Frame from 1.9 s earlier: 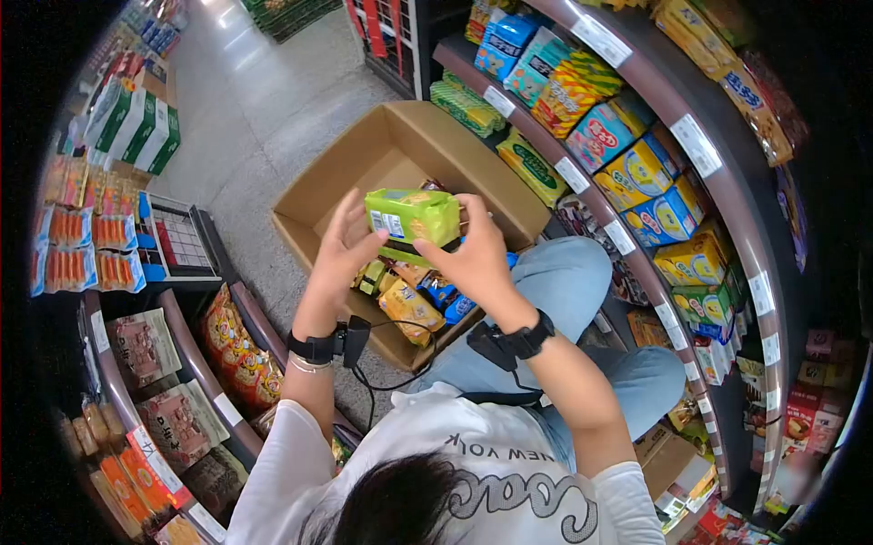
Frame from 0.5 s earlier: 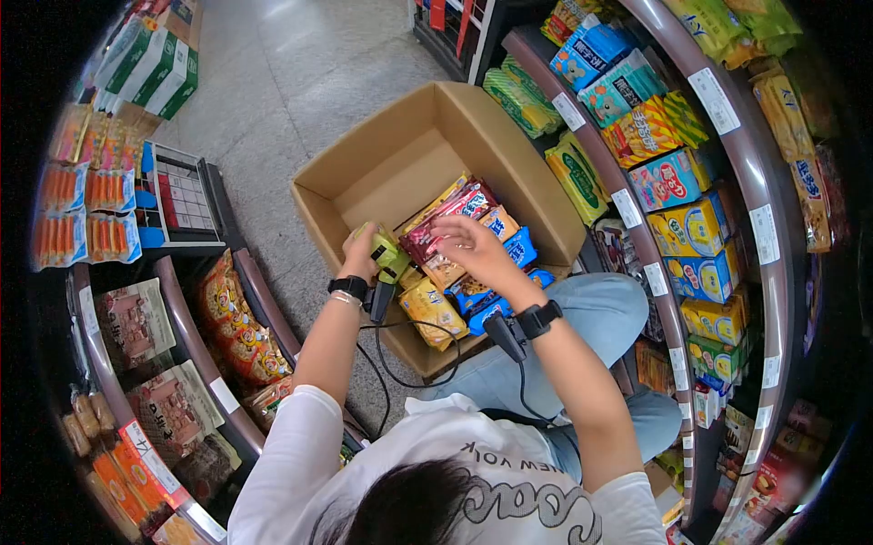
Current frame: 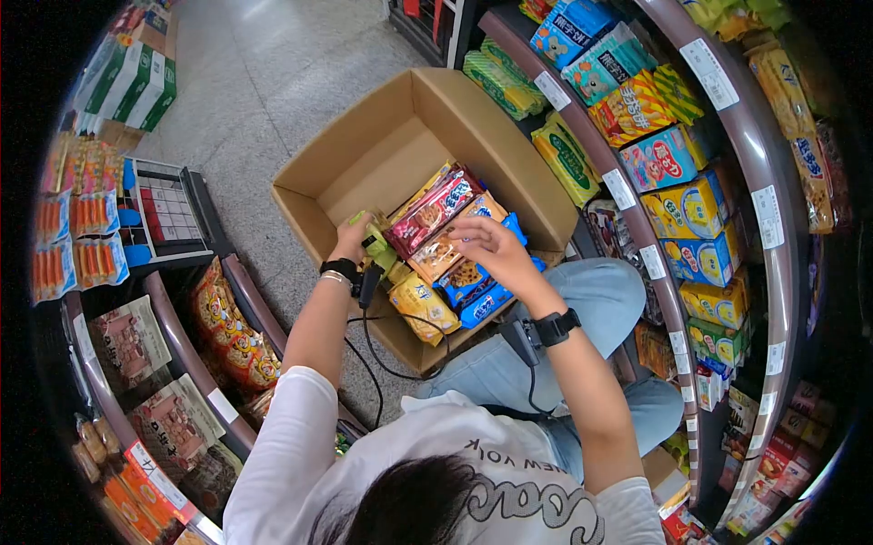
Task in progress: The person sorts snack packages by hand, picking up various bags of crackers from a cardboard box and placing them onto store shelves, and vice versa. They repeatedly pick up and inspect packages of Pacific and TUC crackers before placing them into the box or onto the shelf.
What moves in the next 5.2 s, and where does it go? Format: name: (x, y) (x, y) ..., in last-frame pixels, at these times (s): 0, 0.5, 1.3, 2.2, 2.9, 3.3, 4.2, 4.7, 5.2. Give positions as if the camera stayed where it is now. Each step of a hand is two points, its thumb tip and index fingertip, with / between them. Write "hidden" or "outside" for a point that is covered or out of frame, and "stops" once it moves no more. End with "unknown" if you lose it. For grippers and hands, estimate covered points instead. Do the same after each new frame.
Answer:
yellow Pacific cracker pack: (780, 90) (780, 90) (780, 90) (780, 90) (780, 90) (780, 90) (781, 83) (794, 128) (684, 275)
left hand: (373, 215)/(370, 212) (374, 212)/(366, 213) (394, 213)/(378, 214) (379, 214)/(376, 220) (418, 208)/(420, 201) (745, 235)/(747, 210) (797, 94)/(788, 59) (809, 137)/(812, 100) (693, 309)/(711, 244)
right hand: (461, 246)/(456, 226) (472, 254)/(467, 233) (499, 244)/(497, 224) (506, 244)/(506, 226) (583, 270)/(583, 256) (760, 288)/(764, 271) (824, 151)/(821, 139) (837, 211)/(841, 194) (731, 348)/(745, 322)

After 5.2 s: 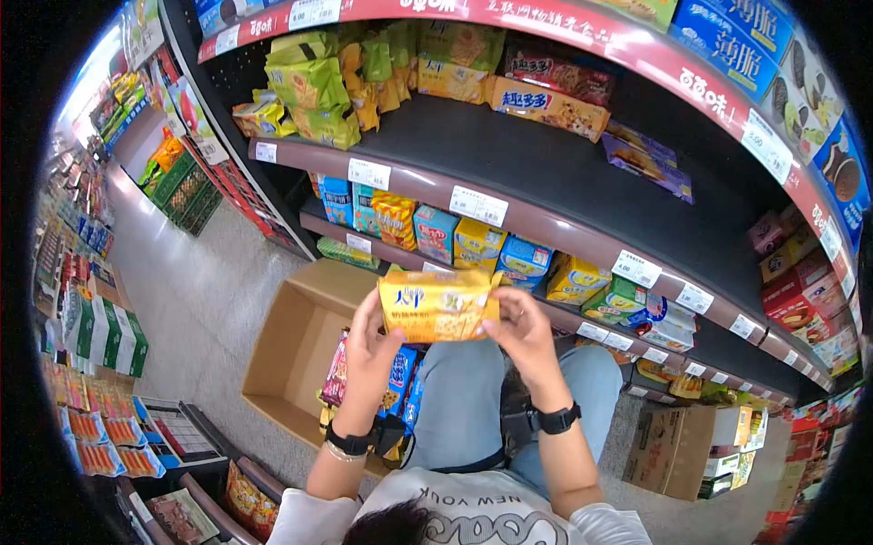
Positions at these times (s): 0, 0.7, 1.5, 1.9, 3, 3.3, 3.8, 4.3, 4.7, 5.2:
yellow Pacific cracker pack: (438, 307) (407, 331) (382, 356) (349, 353) (280, 337) (306, 318) (326, 307) (334, 324) (313, 329) (313, 329)
left hand: (401, 331)/(383, 288) (428, 383)/(383, 307) (366, 368)/(369, 346) (338, 364)/(357, 352) (301, 350)/(286, 335) (317, 335)/(307, 322) (332, 329)/(325, 318) (340, 341)/(335, 336) (327, 344)/(329, 341) (324, 266)/(323, 253)
right hand: (484, 324)/(491, 296) (409, 389)/(422, 319) (424, 359)/(429, 324) (400, 368)/(396, 341) (363, 368)/(355, 357) (391, 333)/(386, 323) (443, 313)/(437, 307) (438, 309)/(432, 303) (438, 313)/(433, 305) (430, 277)/(427, 264)

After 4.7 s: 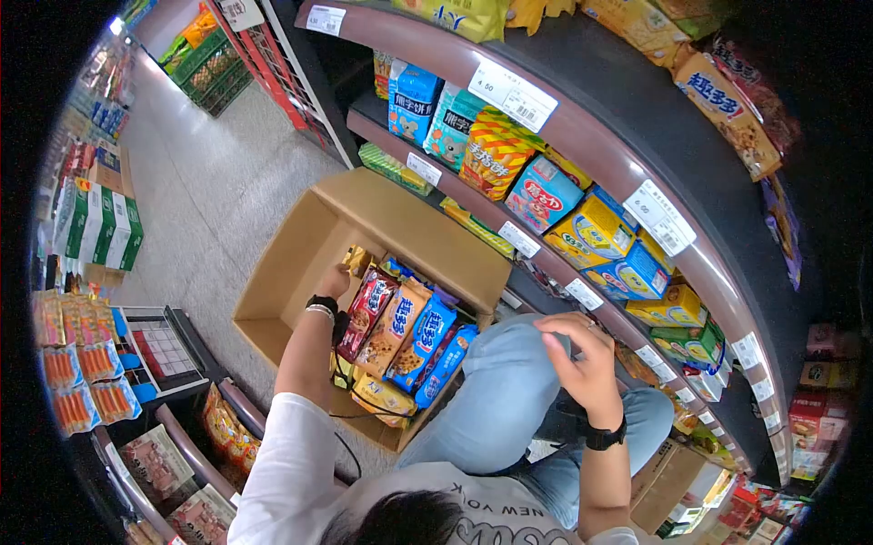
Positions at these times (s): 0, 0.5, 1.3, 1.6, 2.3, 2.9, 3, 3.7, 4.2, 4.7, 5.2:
green Pacific cracker pack: hidden hidden hidden hidden hidden (639, 241) (550, 284) (490, 376) (477, 372) (438, 374) (411, 367)
left hand: (345, 271)/(348, 267) (385, 214)/(386, 191) unknown
right hand: (548, 338)/(547, 327) (591, 323)/(595, 302) outside outside unknown

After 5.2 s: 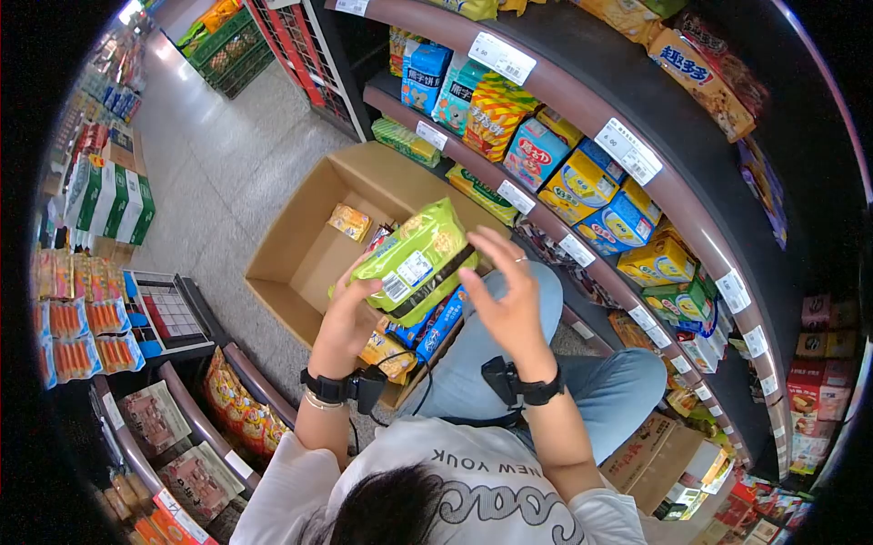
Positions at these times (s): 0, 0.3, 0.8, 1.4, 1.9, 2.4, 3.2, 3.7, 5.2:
green Pacific cracker pack: (413, 263) (408, 274) (382, 293) (323, 245) (321, 204) (347, 204) (336, 217) stops
open cardboard box: (375, 266) (375, 266) (375, 266) (375, 266) (375, 266) (375, 266) (371, 265) (371, 272) (325, 269)
left hand: (379, 280)/(388, 250) (370, 282)/(386, 257) (369, 292)/(373, 280) (318, 254)/(308, 256) (331, 223)/(317, 211) (352, 225)/(342, 210) (322, 341)/(295, 340) (319, 353)/(312, 347) (378, 244)/(360, 246)
right hand: (466, 272)/(474, 239) (469, 281)/(474, 255) (409, 324)/(417, 258) (376, 251)/(380, 230) (401, 227)/(401, 216) (414, 218)/(413, 210) (432, 235)/(440, 222) (443, 241)/(445, 236) (388, 313)/(388, 293)

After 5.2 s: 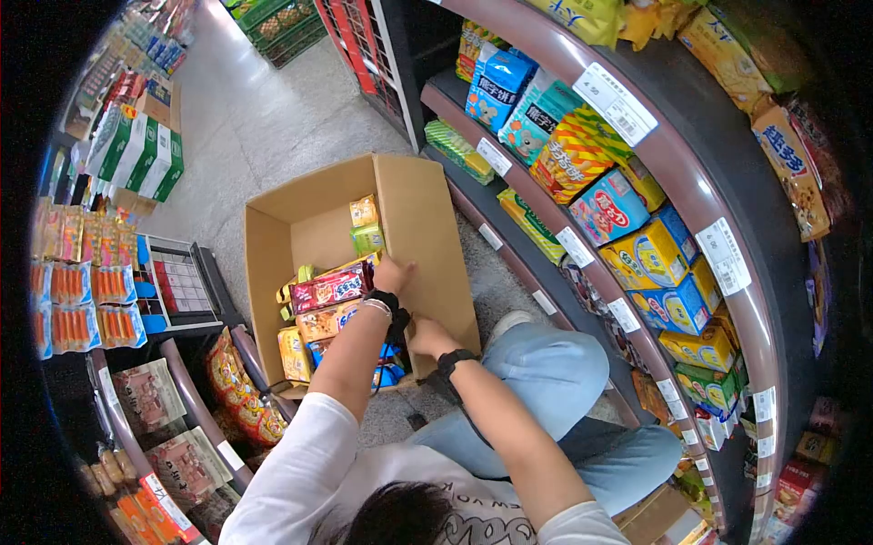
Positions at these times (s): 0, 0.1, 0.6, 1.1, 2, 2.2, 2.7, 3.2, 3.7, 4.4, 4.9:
open cardboard box: (351, 272) (351, 273) (336, 279) (359, 296) (366, 301) (367, 301) (358, 282) (343, 293) (341, 303) (343, 302) (345, 295)
left hand: (413, 263)/(393, 260) (411, 265)/(394, 263) (400, 281)/(394, 275) (413, 349)/(412, 339) (286, 371)/(292, 374) (286, 369)/(290, 369) (248, 306)/(257, 306) (321, 274)/(332, 271) (332, 324)/(331, 325) (323, 374)/(296, 374) (305, 368)/(281, 357)
right hand: (413, 343)/(416, 320) (421, 333)/(422, 318) (442, 306)/(444, 299) (426, 261)/(428, 256) (445, 217)/(444, 215) (452, 218)/(453, 220) (448, 247)/(453, 240) (423, 301)/(432, 297) (415, 288)/(430, 285) (413, 280)/(423, 276) (424, 257)/(441, 234)

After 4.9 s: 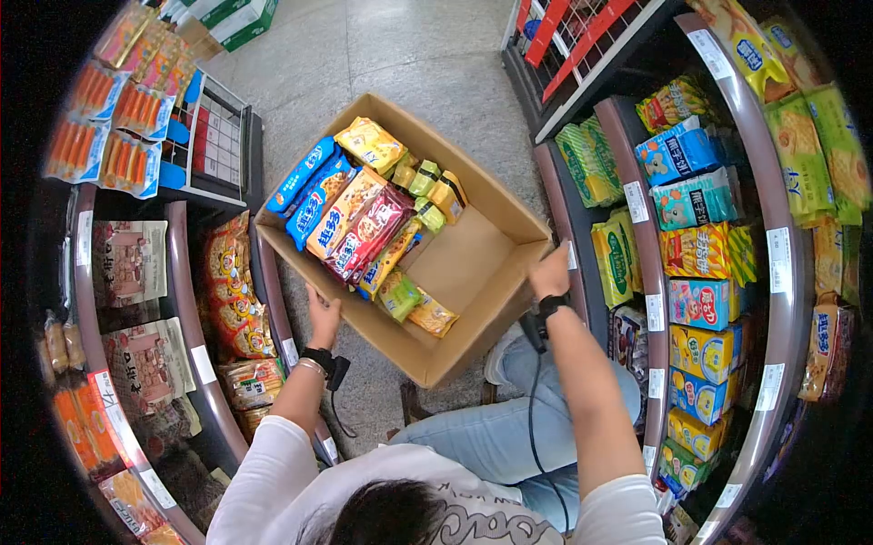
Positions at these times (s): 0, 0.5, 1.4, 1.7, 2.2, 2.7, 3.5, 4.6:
green Pacific cracker pack: (398, 294) (398, 294) (398, 294) (398, 294) (398, 294) (394, 313) (401, 335) (385, 330)
open cardboard box: (402, 238) (406, 235) (401, 243) (407, 252) (432, 275) (426, 273) (428, 269) (432, 264)
left hand: (338, 301)/(312, 278) (338, 292)/(310, 270) (304, 260)/(291, 233) (312, 269)/(299, 240) (339, 286)/(325, 257) (412, 314)/(401, 313) (422, 336)/(383, 320) (428, 351)/(420, 343)
right hand: (533, 254)/(557, 241) (528, 239)/(545, 233) (493, 268)/(505, 265) (505, 279)/(511, 274) (532, 309)/(539, 303) (531, 282)/(532, 282) stops

